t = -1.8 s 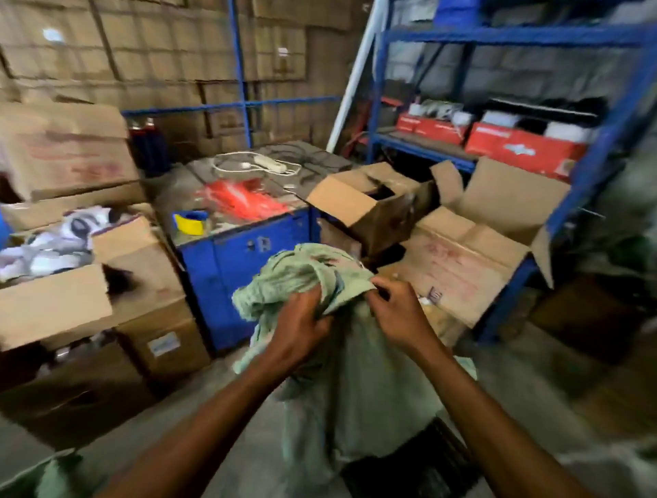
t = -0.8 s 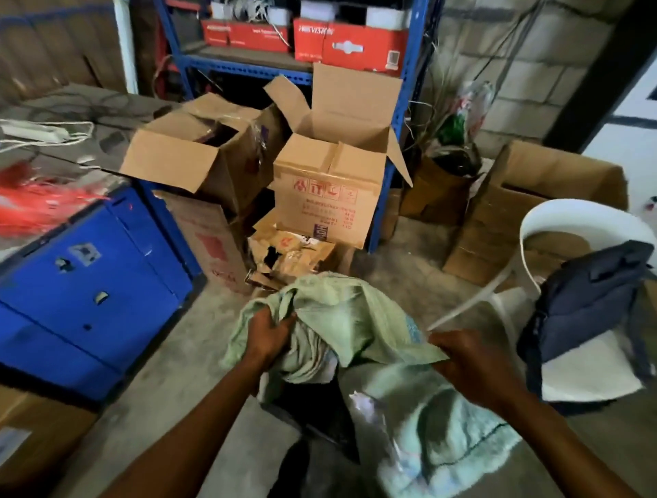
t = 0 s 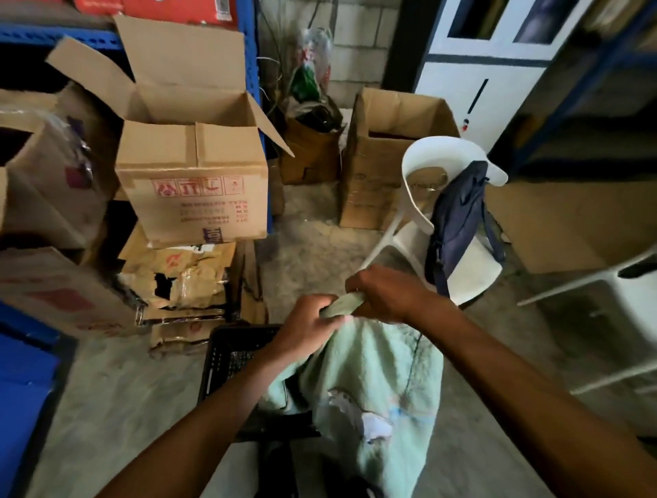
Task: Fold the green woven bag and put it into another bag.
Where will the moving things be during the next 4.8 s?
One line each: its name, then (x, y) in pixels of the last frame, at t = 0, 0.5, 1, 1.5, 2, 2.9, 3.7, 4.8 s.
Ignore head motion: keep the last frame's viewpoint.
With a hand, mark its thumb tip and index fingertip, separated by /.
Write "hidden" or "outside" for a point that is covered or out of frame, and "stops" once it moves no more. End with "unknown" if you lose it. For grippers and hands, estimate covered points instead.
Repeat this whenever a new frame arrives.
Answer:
green woven bag: (370, 385) (330, 360) (296, 338) (291, 327) (275, 312) (265, 280) (239, 261) (189, 191)
left hand: (348, 319)/(346, 322) (322, 285)/(322, 270) (258, 243)/(257, 236) (248, 252)/(231, 175) (239, 197)/(253, 190) (95, 133)/(102, 147) outside/(3, 93) (178, 53)/(140, 6)
right hand: (348, 314)/(349, 298) (339, 272)/(332, 265) (355, 304)/(350, 303) (298, 229)/(289, 228) (347, 272)/(346, 259) (266, 138)/(260, 137) (296, 138)/(295, 135) (202, 125)/(207, 74)

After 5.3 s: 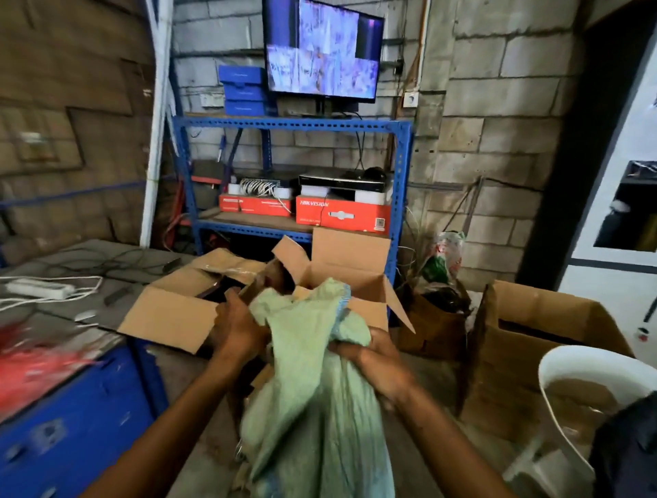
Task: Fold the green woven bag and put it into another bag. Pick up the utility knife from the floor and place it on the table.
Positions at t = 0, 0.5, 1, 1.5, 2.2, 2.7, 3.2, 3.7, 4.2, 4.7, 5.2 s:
green woven bag: (316, 395) (309, 465) outside hidden hidden hidden hidden hidden hidden hidden hidden
left hand: (264, 311)/(242, 294) (240, 387)/(222, 362) outside unknown
right hand: (331, 346)/(326, 332) (308, 332)/(297, 357) outside unknown

